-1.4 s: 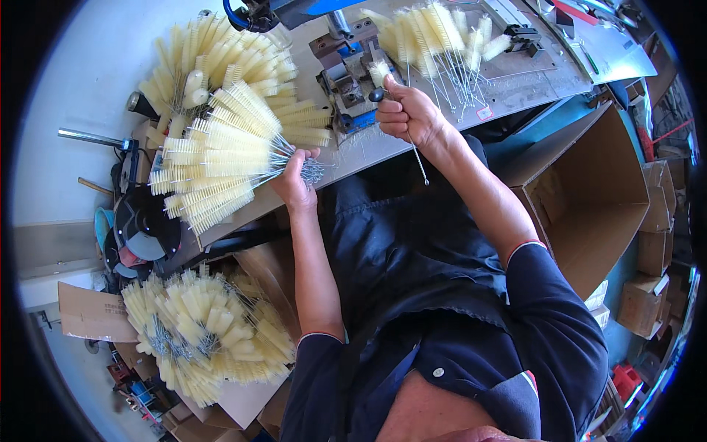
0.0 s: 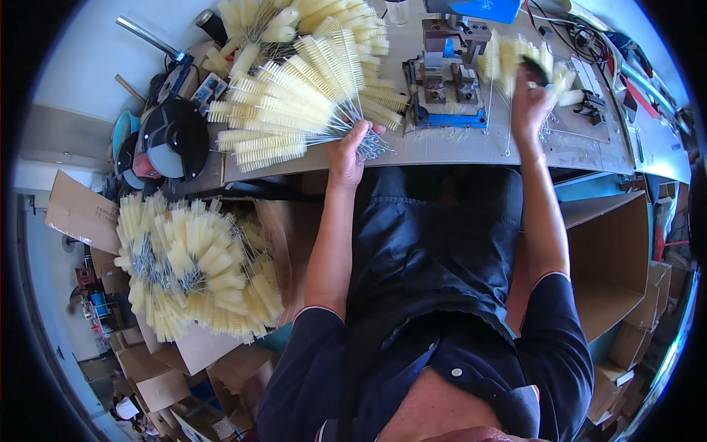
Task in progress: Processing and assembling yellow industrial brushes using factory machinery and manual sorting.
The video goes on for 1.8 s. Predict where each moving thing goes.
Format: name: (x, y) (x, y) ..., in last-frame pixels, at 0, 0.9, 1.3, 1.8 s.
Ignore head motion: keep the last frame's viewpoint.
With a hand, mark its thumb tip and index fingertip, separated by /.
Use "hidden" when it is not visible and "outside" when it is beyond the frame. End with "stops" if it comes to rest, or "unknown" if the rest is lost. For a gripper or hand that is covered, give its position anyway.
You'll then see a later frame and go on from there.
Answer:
yellow brush with wire handle: hidden (448, 98) (435, 65) (433, 56)
small black hand tool: (535, 71) (465, 111) (436, 95) (427, 75)
right hand: (513, 67)/(521, 74) (449, 102)/(442, 125) (451, 82)/(432, 93) (448, 54)/(413, 61)

